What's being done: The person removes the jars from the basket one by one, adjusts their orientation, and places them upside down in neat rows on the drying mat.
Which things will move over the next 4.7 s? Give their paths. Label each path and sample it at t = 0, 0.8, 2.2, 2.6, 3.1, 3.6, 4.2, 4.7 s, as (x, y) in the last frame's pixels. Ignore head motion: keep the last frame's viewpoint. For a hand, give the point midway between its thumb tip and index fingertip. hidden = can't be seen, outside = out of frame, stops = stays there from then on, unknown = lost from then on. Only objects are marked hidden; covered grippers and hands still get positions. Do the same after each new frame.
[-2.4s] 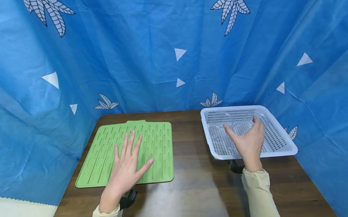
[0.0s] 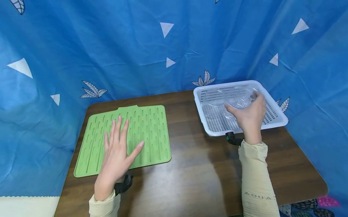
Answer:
clear plastic jar: (239, 103) (200, 92) (172, 105) (171, 105) (163, 105) (165, 108) (167, 112) (160, 109)
left hand: (134, 133) (131, 112) (157, 106) (155, 107) (147, 107) (148, 109) (149, 111) (142, 111)
right hand: (242, 97) (198, 88) (157, 100) (154, 106) (174, 108) (186, 98) (180, 105) (173, 101)

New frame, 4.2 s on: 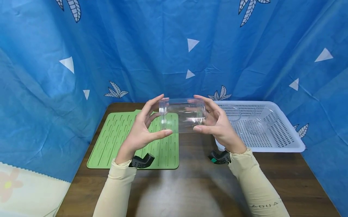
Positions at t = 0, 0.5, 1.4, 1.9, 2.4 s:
clear plastic jar: (183, 115) (176, 112) (147, 102) (125, 105) (117, 107)
left hand: (167, 113) (159, 112) (124, 143) (107, 156) (107, 157)
right hand: (194, 112) (189, 107) (149, 96) (125, 99) (114, 101)

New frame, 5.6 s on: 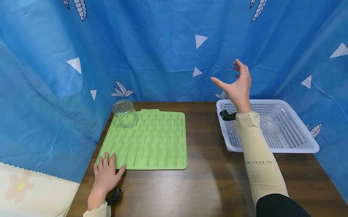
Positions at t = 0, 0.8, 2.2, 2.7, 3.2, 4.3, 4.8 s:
clear plastic jar: hidden (238, 118) (238, 118) (239, 116) (247, 104) (206, 99) (194, 105)
right hand: (226, 67) (243, 98) (241, 117) (242, 115) (249, 102) (204, 98) (184, 102)

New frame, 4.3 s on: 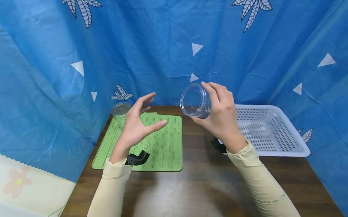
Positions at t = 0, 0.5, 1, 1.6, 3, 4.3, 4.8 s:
clear plastic jar: (198, 101) (186, 106) (185, 108) (185, 109) (184, 114) (173, 100) (155, 95)
left hand: (159, 108) (169, 106) (172, 110) (172, 111) (172, 112) (161, 117) (136, 126)
right hand: (197, 100) (178, 104) (171, 106) (173, 110) (197, 112) (188, 97) (163, 90)

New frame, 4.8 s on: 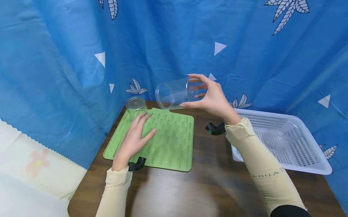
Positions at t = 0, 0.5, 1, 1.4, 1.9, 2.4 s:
clear plastic jar: (177, 94) (164, 96) (158, 102) (159, 108) (157, 111) (158, 112)
left hand: (152, 123) (136, 132) (129, 141) (125, 144) (123, 148) (124, 148)
right hand: (185, 89) (166, 91) (158, 97) (155, 102) (153, 106) (151, 108)

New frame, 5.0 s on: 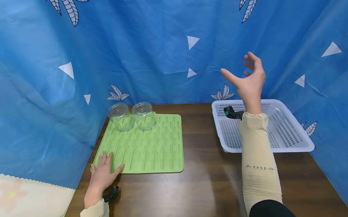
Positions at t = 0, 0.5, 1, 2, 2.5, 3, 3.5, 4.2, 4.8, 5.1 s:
clear plastic jar: (271, 121) (271, 121) (271, 121) (271, 121) (272, 120) (273, 118) (280, 104) (263, 86) (224, 92) (209, 98)
right hand: (238, 59) (283, 92) (279, 105) (274, 116) (273, 116) (276, 112) (280, 99) (257, 81) (215, 87) (196, 94)

